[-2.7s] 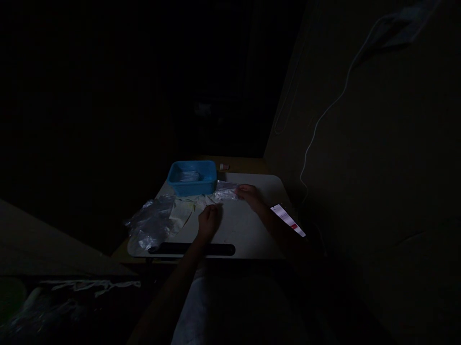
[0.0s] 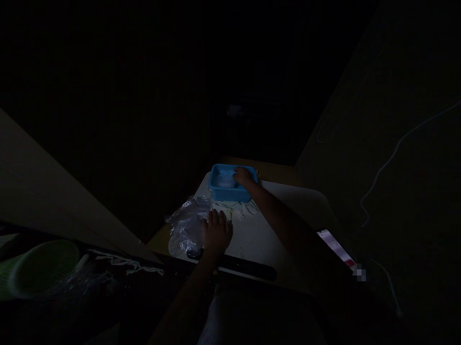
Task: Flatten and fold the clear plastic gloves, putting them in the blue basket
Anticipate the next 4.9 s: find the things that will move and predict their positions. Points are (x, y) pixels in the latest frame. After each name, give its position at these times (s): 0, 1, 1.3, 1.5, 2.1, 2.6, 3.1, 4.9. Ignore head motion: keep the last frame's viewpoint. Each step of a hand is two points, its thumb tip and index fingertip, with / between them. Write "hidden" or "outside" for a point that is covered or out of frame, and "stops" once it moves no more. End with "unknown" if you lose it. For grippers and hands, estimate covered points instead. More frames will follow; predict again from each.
clear plastic glove: hidden hidden hidden hidden hidden (194, 208) (202, 211) (276, 222)
left hand: (229, 223)/(222, 212) (229, 222)/(222, 212) (229, 222)/(221, 211) (228, 222)/(222, 211) (222, 218)/(223, 207) (204, 211)/(205, 211) (206, 205)/(204, 208) (271, 220)/(270, 223)
right hand: (233, 177)/(232, 173) (232, 174)/(226, 172) (252, 174)/(244, 168) (266, 201)/(258, 194) (257, 220)/(259, 209) (257, 220)/(259, 209) (257, 220)/(259, 208) (283, 221)/(279, 225)

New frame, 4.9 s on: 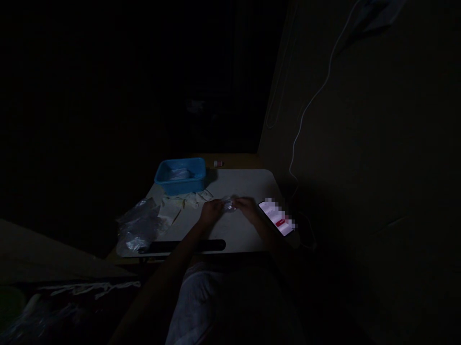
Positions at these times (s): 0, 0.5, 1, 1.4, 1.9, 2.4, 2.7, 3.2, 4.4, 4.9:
left hand: (223, 203)/(224, 206) (232, 210)/(231, 204) (229, 206)/(229, 204) (213, 199)/(217, 205) (210, 202)/(209, 197) (228, 219)/(225, 206) (226, 213)/(221, 202) (223, 213)/(220, 203) (226, 216)/(229, 208) (225, 221)/(226, 219)

